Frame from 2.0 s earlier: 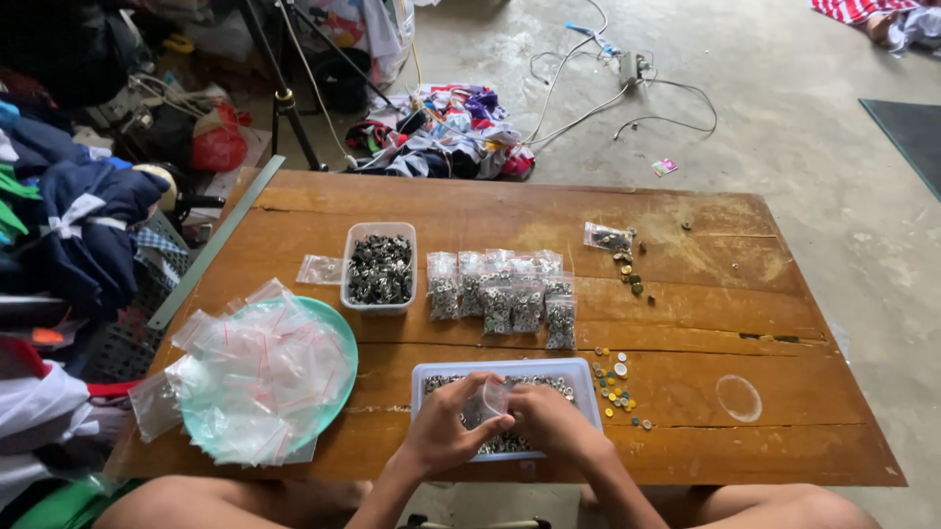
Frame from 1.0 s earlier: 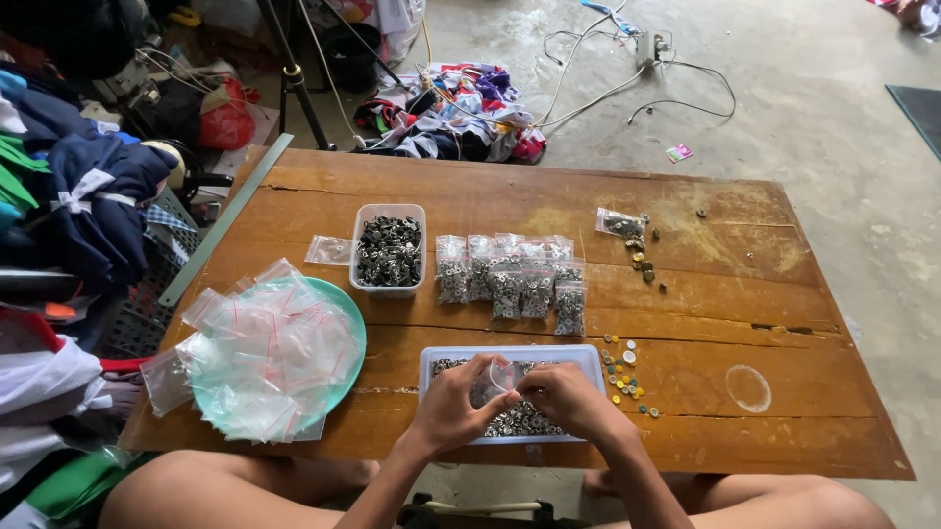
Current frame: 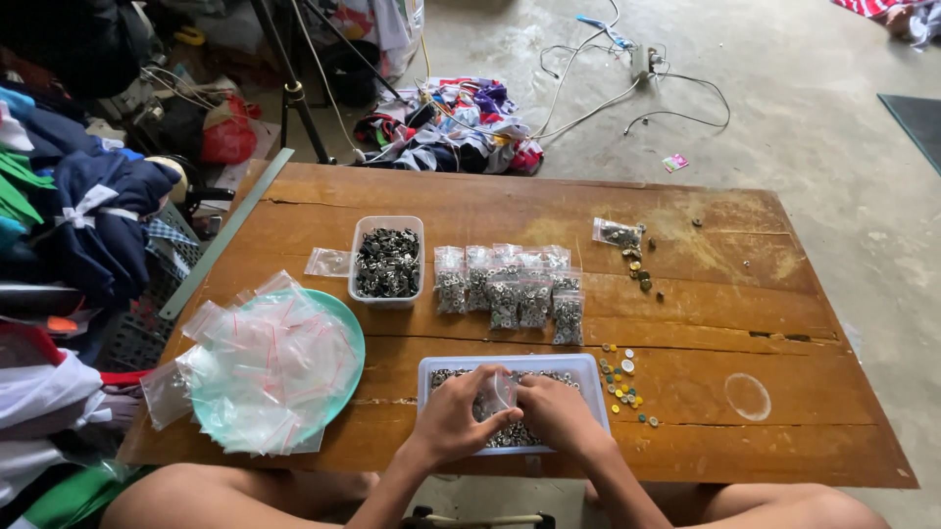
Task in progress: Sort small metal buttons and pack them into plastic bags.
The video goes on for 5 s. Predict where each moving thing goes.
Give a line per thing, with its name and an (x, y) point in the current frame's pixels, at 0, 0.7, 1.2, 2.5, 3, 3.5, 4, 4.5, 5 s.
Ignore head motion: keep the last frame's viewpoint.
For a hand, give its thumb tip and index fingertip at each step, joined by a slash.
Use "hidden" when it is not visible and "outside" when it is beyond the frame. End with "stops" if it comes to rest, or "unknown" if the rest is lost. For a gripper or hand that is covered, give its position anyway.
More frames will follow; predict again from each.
small clear zip bag: (497, 394) (495, 393) (494, 389) (462, 379) (463, 376) (468, 377) (472, 381) (480, 384) (490, 398)
left hand: (523, 417)/(509, 377) (522, 416)/(510, 376) (515, 404)/(506, 377) (483, 380)/(484, 363) (484, 380)/(485, 361) (490, 382)/(490, 363) (494, 385)/(492, 364) (503, 392)/(497, 369) (516, 413)/(506, 388)
right hand: (520, 408)/(512, 406) (511, 417)/(516, 408) (515, 381)/(514, 374) (491, 420)/(474, 404) (488, 424)/(504, 405) (508, 411)/(507, 408) (504, 400)/(511, 400) (506, 394)/(511, 392) (501, 385)/(502, 384)

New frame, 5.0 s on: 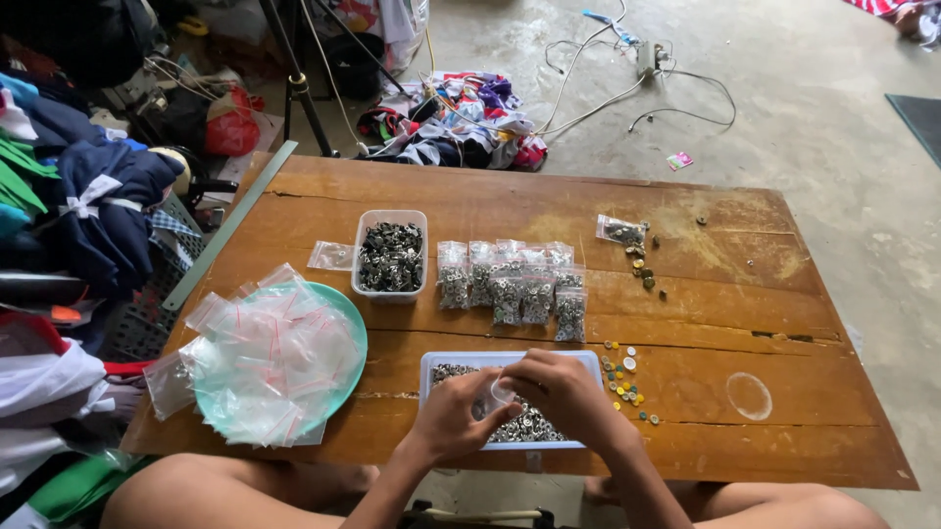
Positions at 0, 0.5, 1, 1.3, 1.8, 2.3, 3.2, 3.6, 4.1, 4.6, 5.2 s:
small clear zip bag: (494, 397) (493, 400) (493, 395) (464, 379) (460, 378) (464, 381) (475, 384) (489, 391) (493, 395) stops
left hand: (521, 412)/(510, 387) (520, 414)/(513, 384) (516, 408)/(509, 381) (491, 379)/(477, 366) (488, 378)/(476, 366) (491, 384)/(479, 371) (501, 394)/(488, 375) (508, 405)/(495, 378) (511, 413)/(499, 380) (511, 418)/(502, 386) (512, 419)/(507, 389)
right hand: (506, 384)/(507, 382) (503, 395)/(498, 381) (513, 392)/(503, 378) (496, 393)/(494, 375) (471, 417)/(459, 407) (486, 406)/(502, 404) (507, 387)/(502, 376) (520, 374)/(512, 360) (529, 375)/(519, 358) (522, 398)/(502, 381) (512, 399)/(496, 382)

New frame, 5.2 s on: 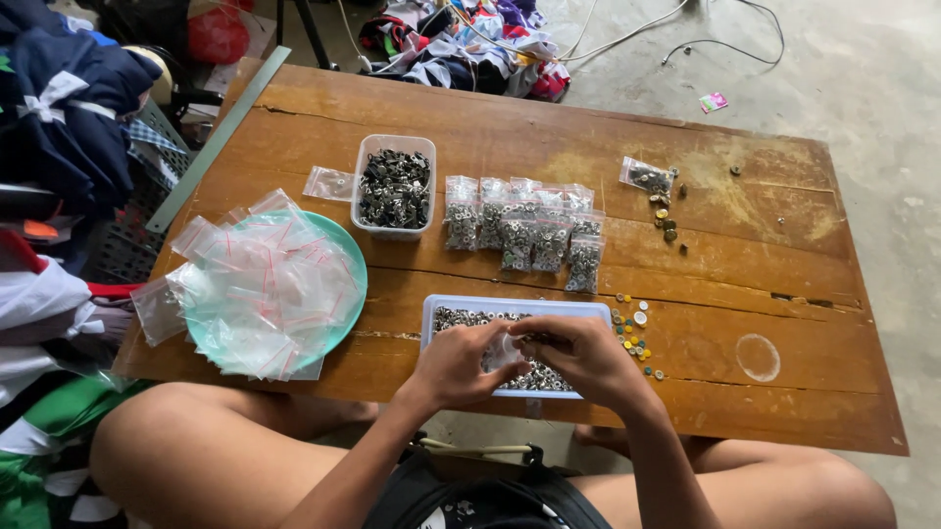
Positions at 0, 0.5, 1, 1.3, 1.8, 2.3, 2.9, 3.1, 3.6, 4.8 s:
left hand: (525, 371)/(520, 339) (524, 370)/(520, 335) (514, 352)/(510, 330) (514, 350)/(517, 330) (511, 347)/(518, 331) (507, 349)/(517, 330) (518, 363)/(516, 344) (519, 366)/(515, 345) (515, 355)/(514, 339) (513, 359)/(497, 345)
right hand: (527, 351)/(511, 333) (529, 345)/(521, 330) (524, 347)/(523, 334) (517, 340)/(517, 331) (516, 339)/(514, 330) (515, 342)/(514, 329) (516, 352)/(514, 338) (519, 348)/(511, 337) (522, 346)/(512, 331) (507, 350)/(503, 334)

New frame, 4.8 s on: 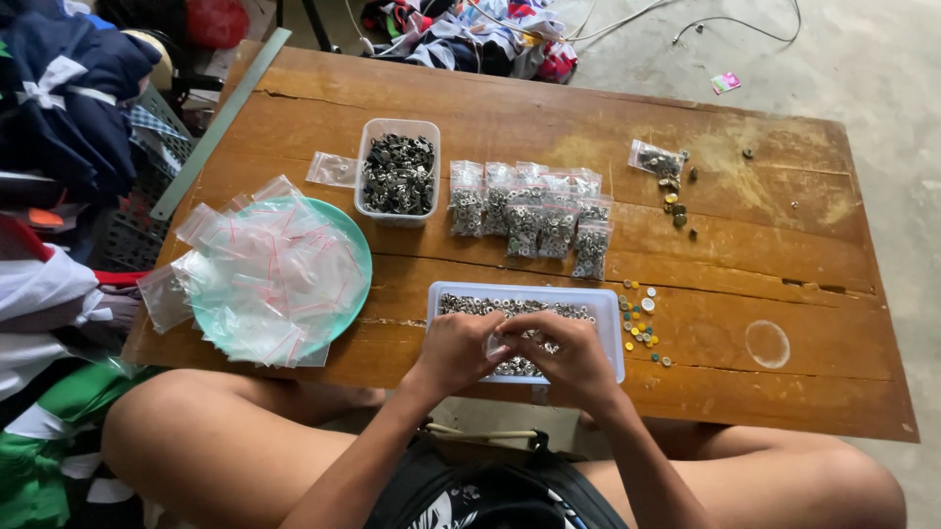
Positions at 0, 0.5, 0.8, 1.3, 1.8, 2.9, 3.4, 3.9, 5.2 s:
small clear zip bag: (497, 344) (494, 342) (494, 339) (509, 328) (514, 331) (487, 305) (486, 307) (487, 309) (500, 317)
left hand: (514, 349)/(498, 335) (515, 347)/(497, 335) (517, 349)/(501, 335) (527, 352)/(524, 311) (530, 349)/(518, 320) (511, 315)/(495, 298) (511, 316)/(496, 300) (511, 317)/(497, 300) (519, 330)/(510, 307)
right hand: (508, 341)/(503, 325) (511, 339)/(503, 329) (504, 346)/(501, 336) (532, 332)/(526, 325) (533, 320)/(521, 301) (532, 339)/(521, 332) (550, 325)/(536, 318) (546, 328)/(538, 326) (542, 320)/(538, 307)

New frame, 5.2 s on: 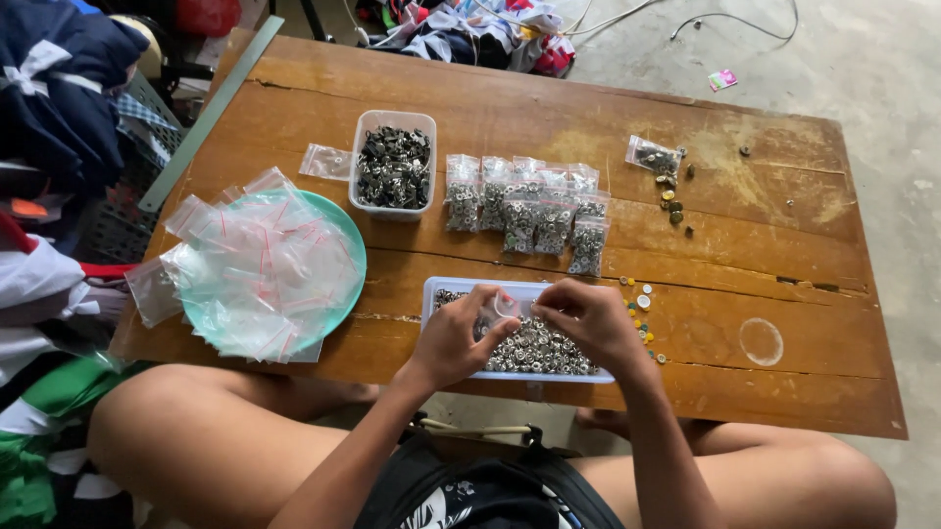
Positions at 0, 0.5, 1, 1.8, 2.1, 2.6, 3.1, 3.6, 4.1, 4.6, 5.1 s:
right hand: (539, 315)/(535, 301) (554, 298)/(545, 291) (530, 326)/(527, 319) (546, 318)/(535, 310) (553, 317)/(542, 309) (555, 317)/(537, 310) (552, 325)/(541, 314) (551, 319)/(544, 308) (549, 319)/(538, 310) (524, 327)/(522, 318) (533, 323)/(523, 314)

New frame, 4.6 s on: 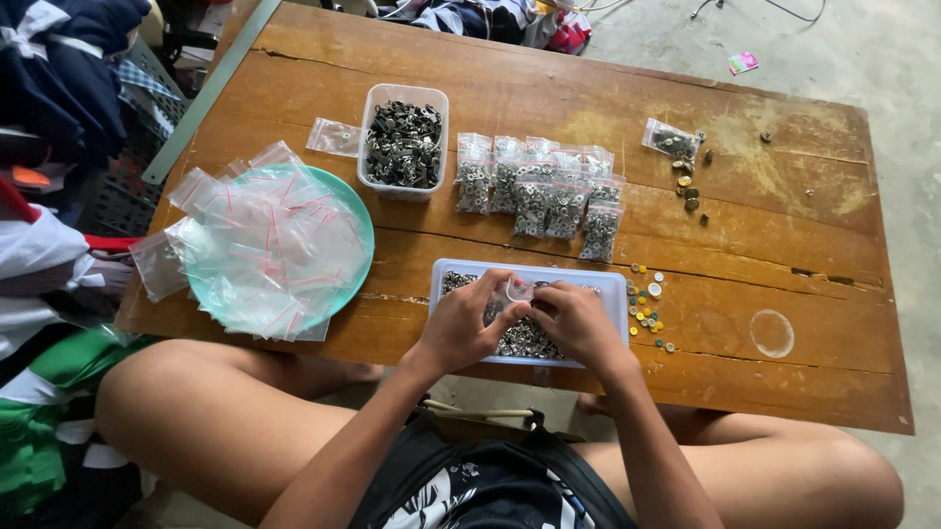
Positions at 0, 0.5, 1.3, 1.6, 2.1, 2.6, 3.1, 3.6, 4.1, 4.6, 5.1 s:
small clear zip bag: (510, 295) (510, 299) (515, 297) (517, 301) (521, 317) (522, 317) (519, 308) (513, 300) (509, 299) stops
left hand: (525, 308)/(517, 285) (527, 311)/(518, 288) (528, 316)/(520, 292) (530, 319)/(521, 292) (529, 334)/(530, 308) (529, 334)/(529, 306) (531, 326)/(527, 300) (528, 314)/(522, 289) (528, 311)/(523, 287) stops
right hand: (531, 312)/(529, 303) (540, 309)/(531, 300) (557, 293)/(550, 280) (566, 294)/(555, 274) (553, 316)/(532, 303) (547, 304)/(526, 291) (574, 294)/(552, 274) (540, 311)/(547, 295) (533, 322)/(527, 318) (570, 305)/(553, 304) (507, 345)/(510, 325)

